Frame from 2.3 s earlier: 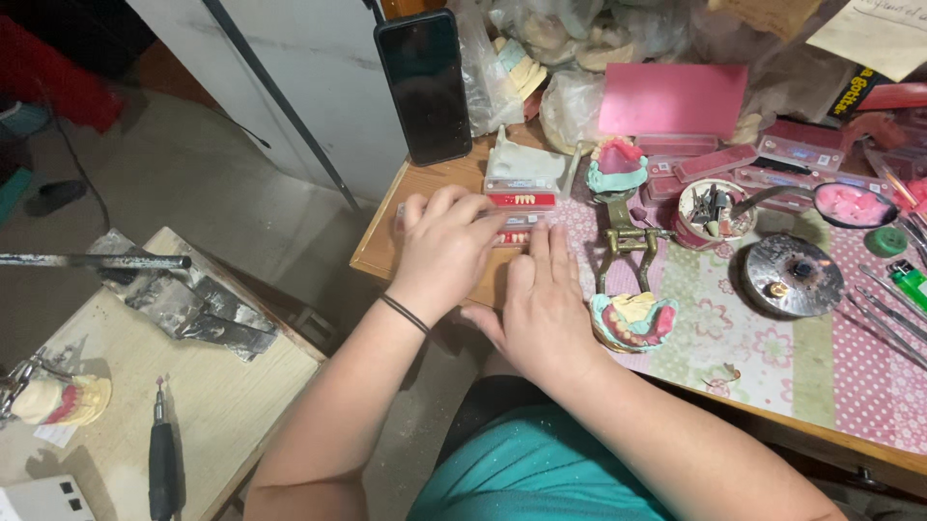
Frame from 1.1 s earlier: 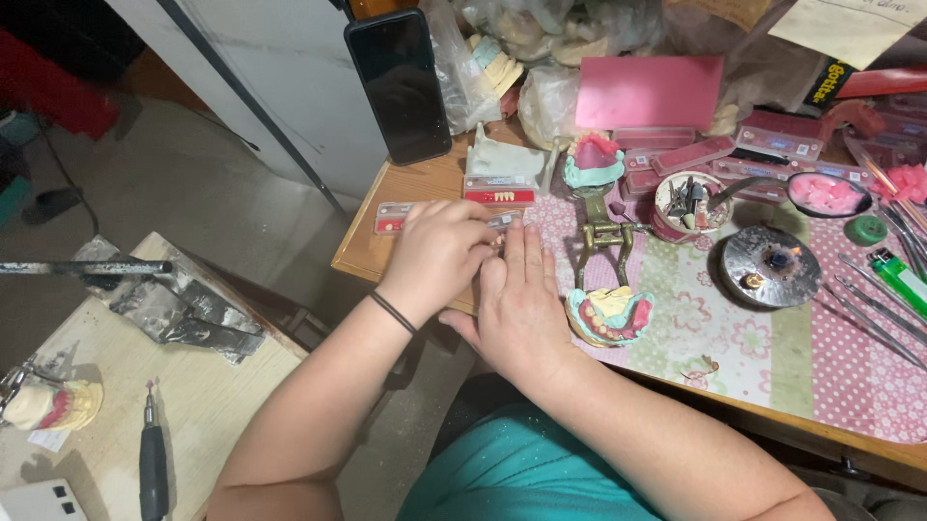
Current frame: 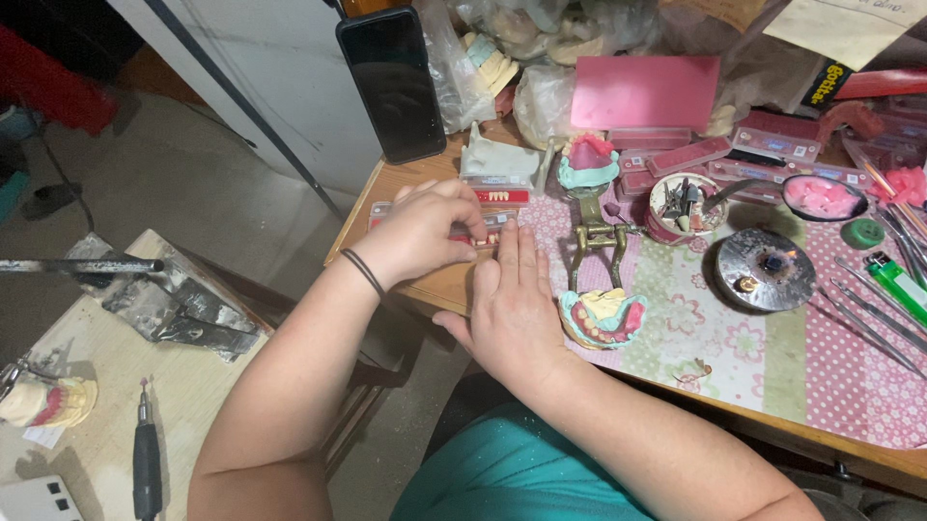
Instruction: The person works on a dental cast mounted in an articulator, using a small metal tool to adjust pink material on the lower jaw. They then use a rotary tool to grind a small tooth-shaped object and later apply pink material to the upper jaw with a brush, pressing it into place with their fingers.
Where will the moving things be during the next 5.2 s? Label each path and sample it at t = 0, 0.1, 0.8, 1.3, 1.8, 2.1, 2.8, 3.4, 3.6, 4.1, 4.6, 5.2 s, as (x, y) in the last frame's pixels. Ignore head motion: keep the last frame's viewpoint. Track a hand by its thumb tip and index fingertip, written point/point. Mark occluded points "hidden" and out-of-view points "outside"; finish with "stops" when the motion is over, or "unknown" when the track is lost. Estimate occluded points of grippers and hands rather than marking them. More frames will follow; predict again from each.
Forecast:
black rotary handpiece: (146, 456) (146, 456) (146, 456) (146, 456) (146, 456) (146, 456) (147, 444) (222, 427) (242, 419) (282, 420) (280, 439) (292, 473)
small artificial tooth: (477, 242) (476, 241) (486, 244) (486, 238) (453, 343) hidden hidden hidden hidden hidden outside outside
left hand: (476, 257)/(478, 240) (474, 256)/(476, 240) (483, 255)/(474, 244) (485, 246)/(479, 229) (462, 353)/(443, 341) (469, 463)/(450, 455) (189, 490)/(185, 484) outside outside outside outside outside
right hand: (436, 322)/(492, 269) (436, 322)/(492, 270) (437, 322)/(492, 265) (428, 324)/(492, 268) (470, 333)/(448, 327) (464, 416)/(470, 430) (267, 503)/(308, 506) (130, 506)/(154, 496) (138, 504)/(142, 511) (182, 511)/(165, 474) outside/(151, 513) outside

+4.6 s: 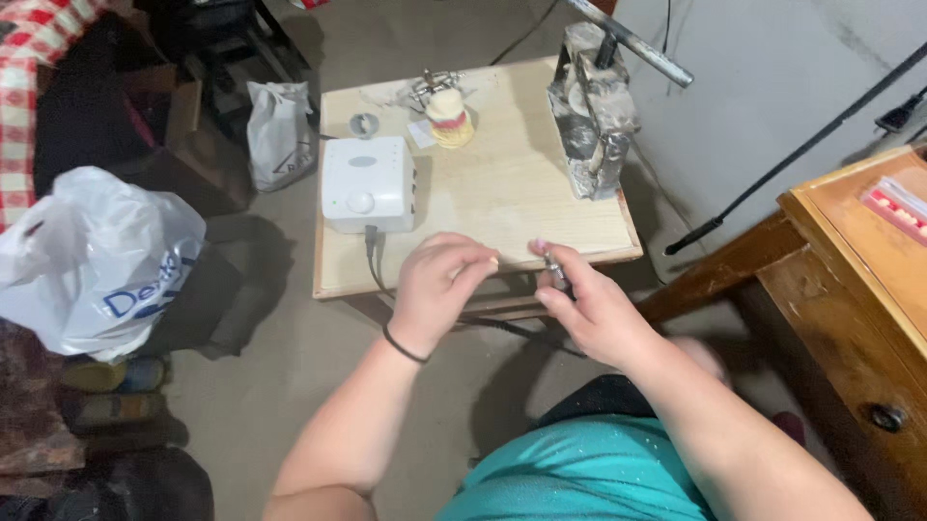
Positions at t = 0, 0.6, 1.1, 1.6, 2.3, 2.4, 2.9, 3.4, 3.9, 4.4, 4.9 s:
black rotary handpiece: (562, 284) (554, 315) stops
small artificial tooth: (494, 260) (519, 308) (526, 311) stops
left hand: (495, 263)/(493, 258) (520, 309)/(519, 298) (523, 314)/(520, 308) (527, 314)/(525, 307) stops
right hand: (540, 291)/(534, 252) (516, 314)/(545, 326) (518, 318)/(544, 331) (525, 318)/(547, 323) (525, 313)/(549, 320) (527, 308)/(540, 330) (526, 308)/(542, 328) (525, 310)/(551, 322) stops

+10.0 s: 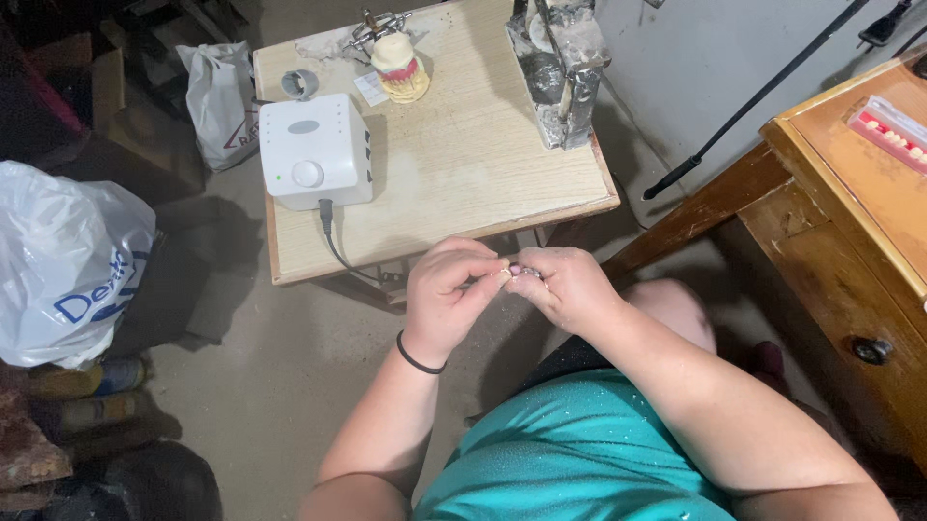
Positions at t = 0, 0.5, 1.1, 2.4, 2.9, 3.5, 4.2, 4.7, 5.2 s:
black rotary handpiece: (535, 274) (528, 275) (534, 275) (555, 257) (551, 258) (559, 259) (559, 252) (590, 228) (620, 227)
left hand: (504, 271)/(505, 267) (502, 270)/(503, 266) (502, 273)/(504, 271) (508, 264)/(509, 261) (508, 271)/(518, 259) (506, 271)/(508, 265) (480, 250)/(481, 247) (366, 192)/(374, 193) (363, 197)/(373, 199)
right hand: (506, 272)/(523, 280) (504, 269)/(519, 286) (500, 278)/(525, 283) (510, 266)/(519, 270) (514, 270)/(519, 274) (512, 276)/(519, 274) (539, 259)/(527, 258) (535, 241)/(550, 239) (547, 230)/(558, 226)

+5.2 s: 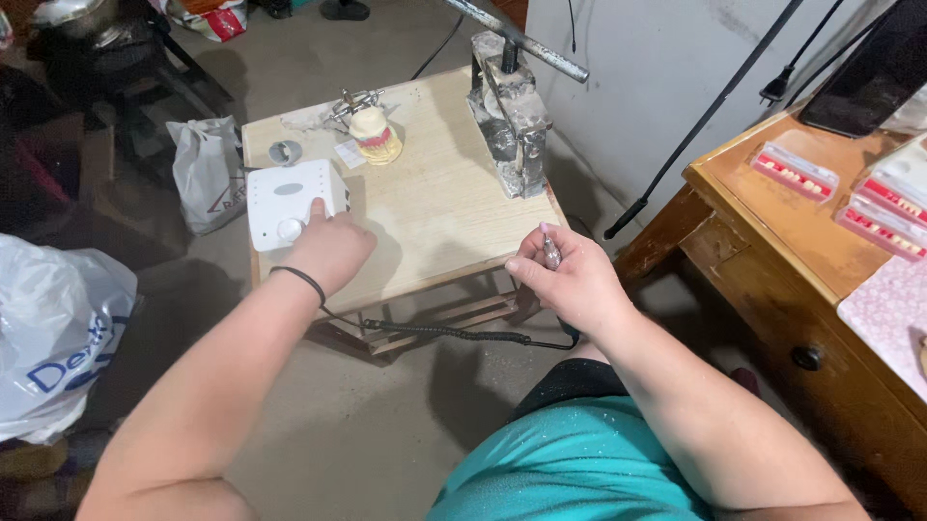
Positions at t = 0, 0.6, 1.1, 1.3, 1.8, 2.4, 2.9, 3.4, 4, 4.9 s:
black rotary handpiece: (553, 258) (559, 223) (454, 209) (499, 207) (719, 235) hidden hidden hidden hidden hidden
left hand: (344, 251)/(353, 252) (579, 342)/(574, 343) (452, 247)/(454, 243) (477, 239)/(481, 232) outside outside outside outside outside outside
right hand: (509, 269)/(519, 265) (503, 231)/(521, 232) (720, 285)/(683, 271) (907, 387)/(918, 405) outside outside outside outside outside outside

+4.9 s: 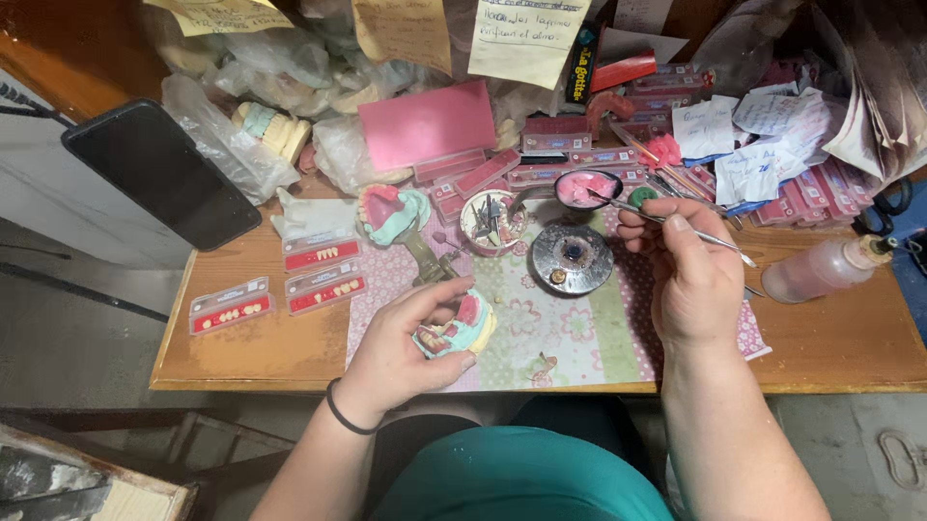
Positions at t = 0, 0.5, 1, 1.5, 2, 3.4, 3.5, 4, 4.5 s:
thin metal wax tool: (672, 224) (670, 227) (669, 222) (666, 224) (664, 223) (662, 230) (662, 230) (663, 227) (655, 247)
right hand: (671, 219)/(650, 206) (672, 223)/(651, 210) (682, 223)/(658, 210) (671, 223)/(653, 212) (670, 222)/(652, 211) (667, 230)/(645, 215) (669, 229)/(646, 215) (679, 226)/(650, 212) (684, 239)/(652, 239)

